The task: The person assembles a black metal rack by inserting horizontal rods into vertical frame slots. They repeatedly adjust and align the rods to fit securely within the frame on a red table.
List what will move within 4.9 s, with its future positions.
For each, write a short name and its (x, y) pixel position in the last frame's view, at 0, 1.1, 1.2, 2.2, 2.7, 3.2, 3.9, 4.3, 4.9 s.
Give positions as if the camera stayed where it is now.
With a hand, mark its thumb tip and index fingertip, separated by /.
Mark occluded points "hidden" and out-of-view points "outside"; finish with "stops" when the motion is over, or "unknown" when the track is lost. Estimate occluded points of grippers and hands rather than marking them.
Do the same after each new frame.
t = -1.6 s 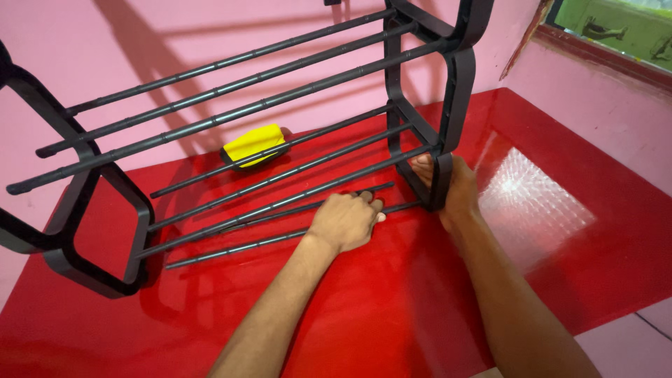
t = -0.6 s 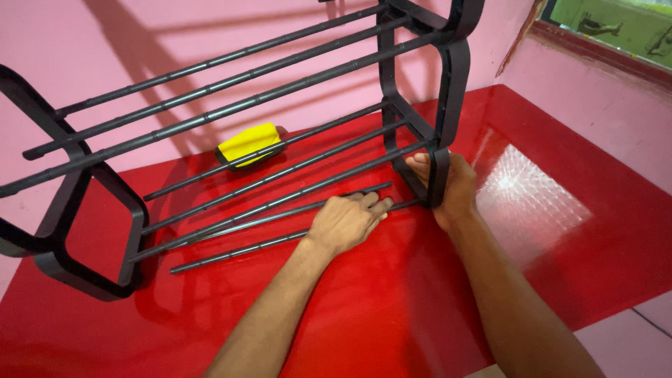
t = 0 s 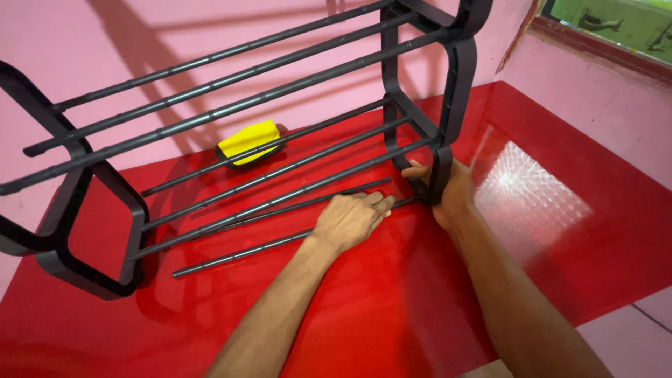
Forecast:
black shoe rack frame: (257, 132) (263, 131) (266, 132) (286, 130) (285, 132) (286, 134) (260, 123) (256, 118) (259, 127)
black metal rod: (286, 211) (275, 211) (276, 209) (294, 190) (298, 187) (299, 191) (285, 188) (295, 198) (295, 198)
left hand: (387, 215)/(390, 200) (341, 186)/(339, 181) (340, 182)/(339, 178) (365, 170)/(366, 166) (365, 169)/(364, 165) (365, 171)/(366, 163) (377, 178)/(368, 158) (346, 218)/(334, 187) (285, 246)/(276, 220)
right hand: (442, 157)/(424, 167) (445, 152)/(427, 159) (450, 150)/(431, 157) (409, 147)/(408, 141) (406, 147)/(407, 143) (408, 149)/(408, 143) (443, 103)/(429, 109) (470, 108)/(451, 114) (447, 154)/(445, 133)

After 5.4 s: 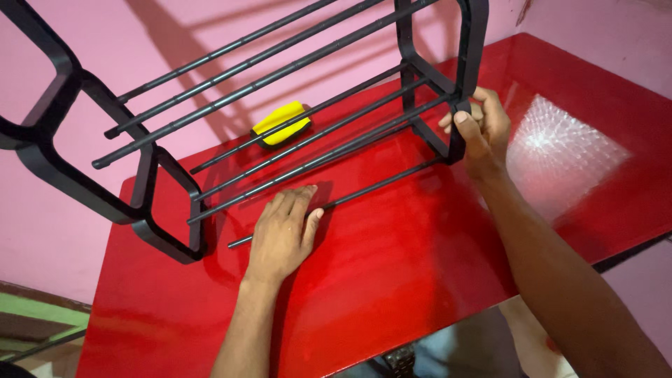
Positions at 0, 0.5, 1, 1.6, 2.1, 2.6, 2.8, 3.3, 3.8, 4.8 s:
black shoe rack frame: (281, 97) (281, 97) (278, 94) (281, 93) (280, 96) (295, 94) (295, 94) (296, 93) (311, 113) (315, 100)
left hand: (320, 210)/(311, 188) (318, 209)/(309, 183) (282, 202)/(277, 182) (293, 213)/(294, 195) (332, 221)/(323, 195) (294, 215)/(292, 197) (260, 218)/(256, 197) (122, 229)/(96, 216) (126, 184)/(127, 168) (190, 177)/(201, 165)
right hand: (460, 114)/(461, 92) (462, 117)/(464, 94) (457, 117)/(461, 98) (450, 121)/(445, 115) (453, 126)/(448, 121) (469, 133)/(482, 112) (472, 130)/(487, 106) (481, 129)/(502, 99) (486, 112)/(506, 86) (509, 107)/(505, 108)

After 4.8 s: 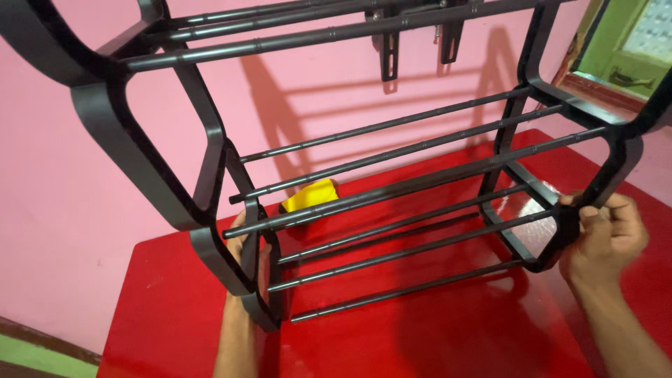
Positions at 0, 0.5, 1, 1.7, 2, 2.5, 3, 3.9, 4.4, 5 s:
black shoe rack frame: (394, 178) (395, 178) (398, 173) (394, 184) (413, 186) (390, 178) (397, 179) stops
left hand: (250, 234)/(257, 222) (255, 224)/(264, 213) (258, 218)/(271, 217) (221, 279)/(216, 269) (365, 331)/(369, 320) (443, 250)/(448, 243) (455, 227)/(450, 215) (456, 229)/(461, 221) (464, 225)/(463, 221) (469, 219)/(462, 223)
right hand: (587, 212)/(584, 212) (592, 205)/(588, 208) (593, 208)/(588, 214) (588, 214)/(585, 212) (626, 212)/(596, 202) (515, 204)/(510, 202) (507, 211)/(501, 206) stops

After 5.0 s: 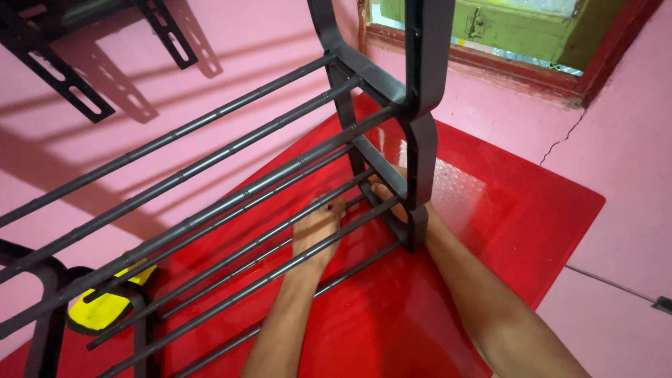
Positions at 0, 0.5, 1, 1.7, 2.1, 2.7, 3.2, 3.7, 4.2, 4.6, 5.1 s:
black shoe rack frame: (226, 200) (217, 204) (198, 212) (116, 263) (116, 263) (116, 263) (116, 263) (84, 298) (82, 305) (88, 305) (79, 306)
left hand: (339, 208)/(337, 212) (338, 215)/(334, 193) (300, 278)/(292, 250) outside/(194, 368) outside outside outside outside outside outside outside
right hand: (377, 186)/(369, 182) (375, 184)/(372, 176) (386, 173)/(379, 171) (475, 185)/(469, 185) (406, 257)/(400, 262) (239, 324)/(203, 333) outside outside outside outside outside

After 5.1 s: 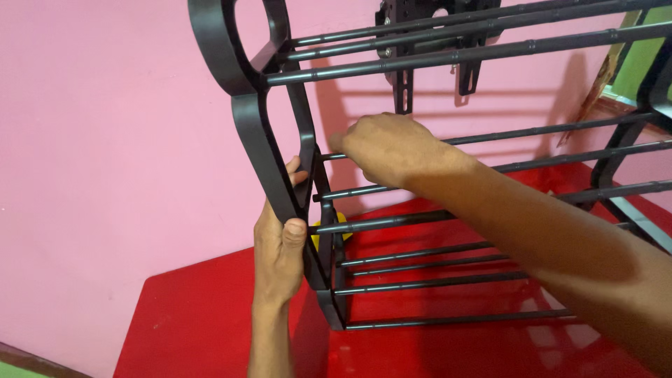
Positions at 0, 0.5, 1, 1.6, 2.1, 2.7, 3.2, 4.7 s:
left hand: (291, 224)/(298, 165) (298, 132)/(299, 123) (302, 138)/(315, 132) (301, 139)/(318, 129) (303, 140)/(320, 129) (301, 140)/(315, 123) (303, 137)/(315, 134) (303, 145)/(312, 150)
right hand: (369, 155)/(344, 147) (361, 145)/(330, 145) (361, 147)/(324, 145) (370, 146)/(315, 145) (376, 142)/(319, 141) (369, 140)/(317, 141) (365, 148)/(331, 137) (372, 148)/(370, 149)

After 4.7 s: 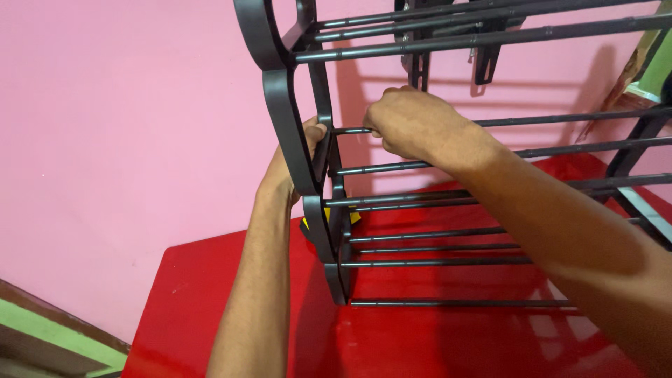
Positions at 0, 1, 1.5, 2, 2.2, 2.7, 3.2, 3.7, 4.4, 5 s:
black shoe rack frame: (494, 189) (496, 190) (501, 190) (500, 177) (509, 175) (504, 169) (501, 166) (496, 163) (501, 163) (504, 172)
left hand: (321, 128)/(330, 134) (325, 128)/(338, 135) (332, 128)/(340, 140) (322, 130)/(330, 126) (325, 129)/(336, 132) (325, 124)/(324, 128) (334, 145)/(325, 131) (326, 141)/(320, 120) (288, 165)/(269, 140) (333, 203)/(342, 131)
right hand: (390, 133)/(388, 135) (385, 137)/(386, 135) (386, 135)/(386, 133) (396, 116)/(391, 106) (456, 94)/(451, 88) (615, 77)/(608, 66) (646, 106)/(648, 104) (631, 117)/(642, 109) (494, 130)/(486, 110) (394, 164)/(381, 153)

